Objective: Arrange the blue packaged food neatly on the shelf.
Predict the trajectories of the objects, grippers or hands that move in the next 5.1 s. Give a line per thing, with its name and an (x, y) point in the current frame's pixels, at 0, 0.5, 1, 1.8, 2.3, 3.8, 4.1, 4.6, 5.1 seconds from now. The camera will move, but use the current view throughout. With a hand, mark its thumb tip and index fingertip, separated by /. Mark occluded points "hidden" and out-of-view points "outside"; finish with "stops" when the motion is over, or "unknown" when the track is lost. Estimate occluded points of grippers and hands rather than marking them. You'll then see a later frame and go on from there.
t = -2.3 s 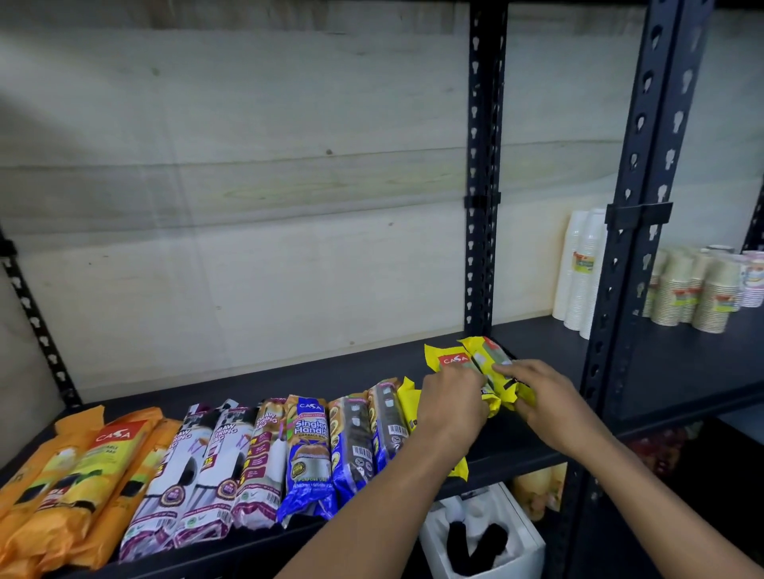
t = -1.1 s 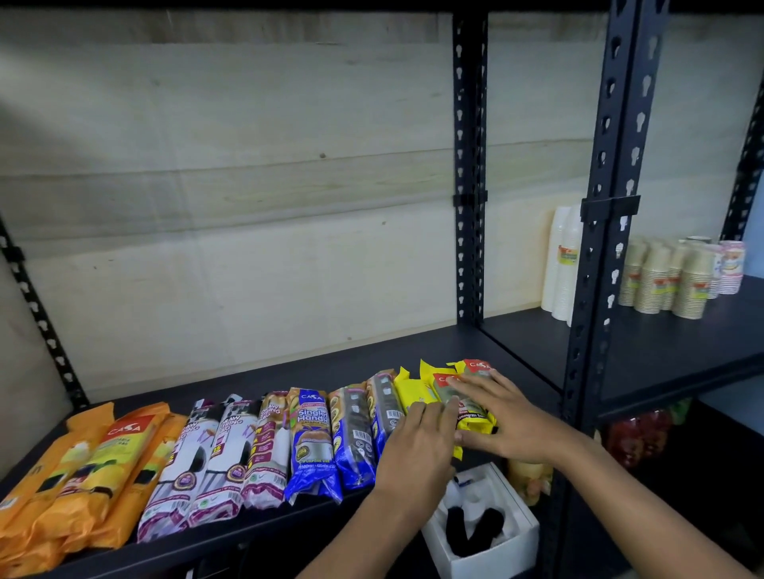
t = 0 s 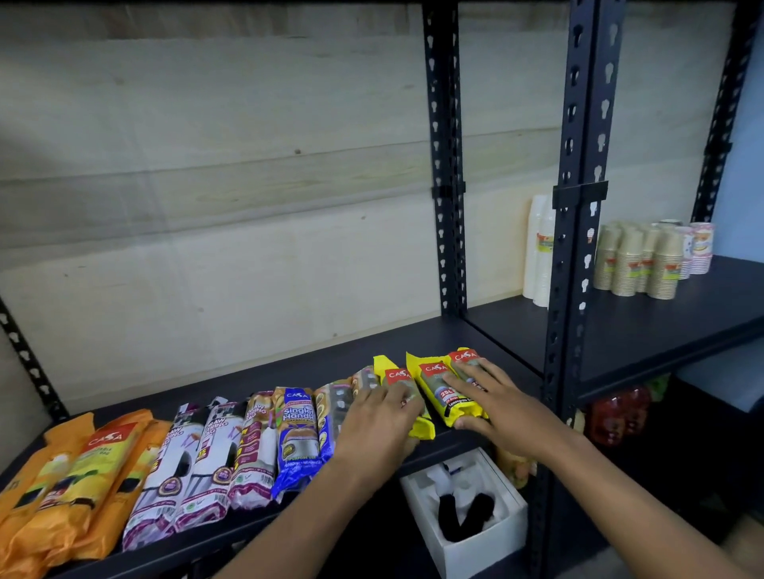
blue scrubber packet: (296, 439) (296, 439) (296, 439) (296, 439) (274, 420) (285, 421) (272, 427) (263, 433) (263, 433)
blue scrubber packet: (334, 417) (334, 417) (334, 417) (332, 424) (324, 425) (330, 416) (320, 428) stops
blue scrubber packet: (365, 384) (365, 384) (365, 384) (358, 415) (354, 409) (361, 411) (349, 410) (359, 422) (359, 422)
white and purple packet: (254, 449) (254, 449) (254, 449) (254, 449) (254, 449) (254, 449) (254, 449) (254, 449) (228, 442)
left hand: (409, 452)/(414, 419) (432, 448)/(419, 401) (435, 446)/(425, 387) (341, 481)/(342, 446) (354, 467)/(333, 432) (336, 466)/(342, 419) (332, 482)/(315, 415) (213, 535)/(206, 474) (213, 527)/(205, 479)
right hand: (455, 420)/(445, 368) (449, 424)/(431, 374) (450, 422)/(436, 371) (372, 448)/(350, 410) (383, 412)/(400, 429) (370, 457)/(358, 418) (341, 463)/(330, 409) (230, 512)/(205, 466) (228, 466)/(219, 444)

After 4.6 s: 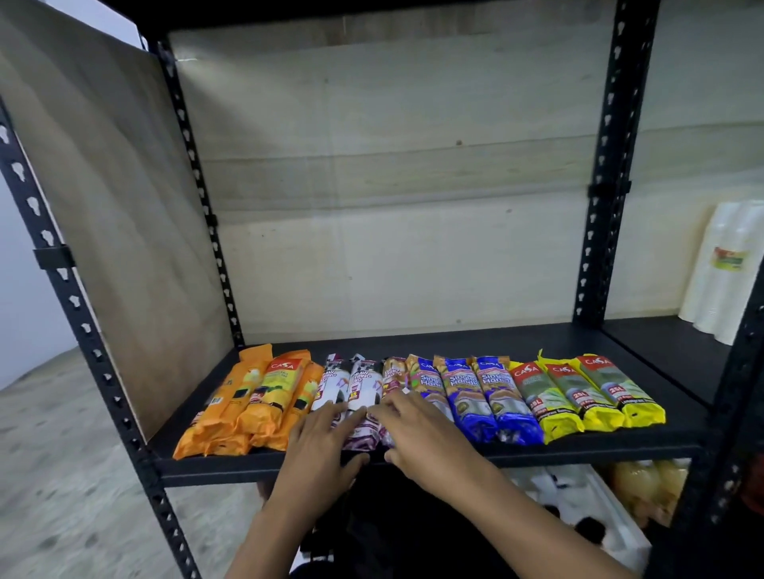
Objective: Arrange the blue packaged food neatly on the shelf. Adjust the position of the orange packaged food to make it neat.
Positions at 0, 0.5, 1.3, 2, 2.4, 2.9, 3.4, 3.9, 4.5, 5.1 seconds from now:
blue scrubber packet: (430, 390) (430, 390) (430, 390) (430, 390) (430, 390) (431, 391) (428, 390) (412, 401) stops
blue scrubber packet: (505, 400) (505, 400) (505, 400) (505, 400) (505, 400) (500, 386) (497, 384) (501, 398) stops
orange and yellow packet: (273, 393) (273, 393) (273, 393) (273, 393) (273, 393) (273, 393) (273, 393) (273, 393) (272, 391) (291, 376)
orange and yellow packet: (236, 392) (236, 392) (236, 392) (236, 392) (236, 392) (236, 392) (236, 392) (236, 392) (242, 381) (261, 368)
left hand: (365, 460)/(362, 410) (365, 454)/(362, 414) (360, 457)/(359, 418) (365, 453)/(364, 414) (380, 464)/(377, 407) (452, 445)/(449, 404) (449, 445)/(448, 399) (283, 432)/(291, 389) (234, 433)/(242, 388) (249, 411)/(258, 373)
right hand: (386, 445)/(369, 402) (392, 406)/(382, 387) (403, 448)/(402, 434) (402, 452)/(387, 413) (394, 447)/(390, 390) (476, 437)/(463, 390) (466, 441)/(461, 387) (346, 422)/(340, 377) (247, 435)/(257, 383) (272, 409)/(283, 375)

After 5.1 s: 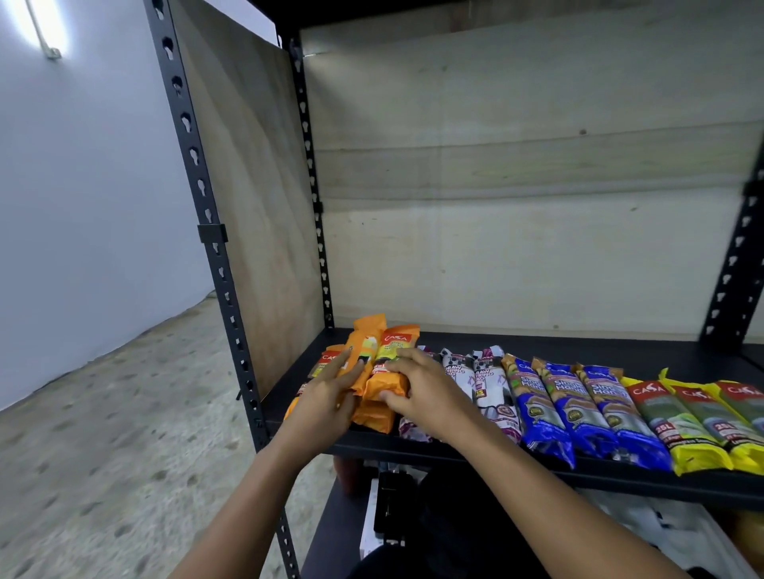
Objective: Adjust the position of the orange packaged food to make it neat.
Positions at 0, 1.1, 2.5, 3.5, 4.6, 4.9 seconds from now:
orange and yellow packet: (392, 362) (498, 369) (490, 382) (490, 382) (489, 381) (459, 373)
orange and yellow packet: (363, 351) (452, 366) (452, 363) (452, 363) (455, 369) (418, 355)
orange and yellow packet: (375, 413) (390, 368) (379, 390) (377, 387) (393, 363) (393, 363)
left hand: (354, 390)/(363, 355) (407, 401)/(418, 369) (335, 403)/(341, 388) (357, 396)/(357, 377) (456, 419)/(464, 377) (419, 380)/(417, 357)
right hand: (379, 391)/(387, 360) (421, 398)/(424, 355) (370, 420)/(384, 378) (386, 402)/(395, 365) (472, 416)/(477, 375) (441, 406)/(450, 365)

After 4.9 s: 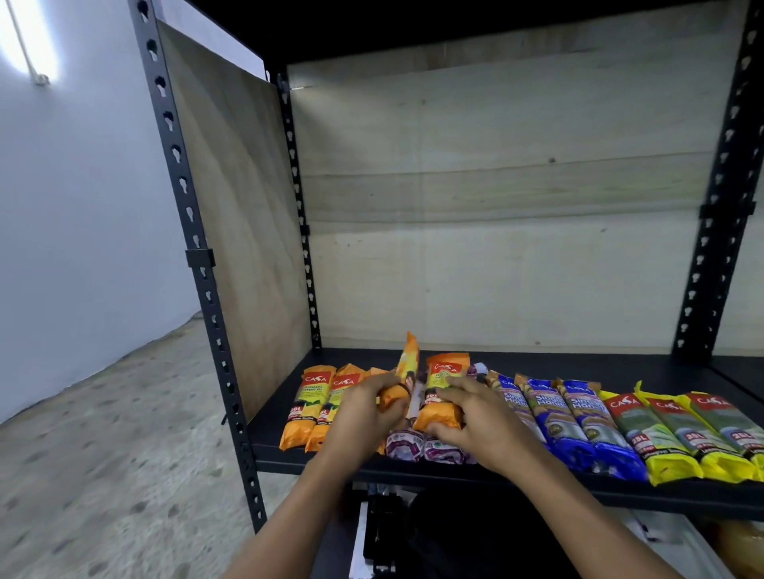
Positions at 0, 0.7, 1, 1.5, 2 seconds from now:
orange and yellow packet: (443, 390) (353, 399) stops
orange and yellow packet: (403, 374) (316, 401) stops
left hand: (404, 399)/(402, 376) (302, 405)/(298, 405) (299, 402)/(308, 380) (330, 444)/(311, 387) (329, 444)/(310, 382)
right hand: (426, 424)/(435, 383) (341, 433)/(350, 390) (347, 444)/(347, 386) stops

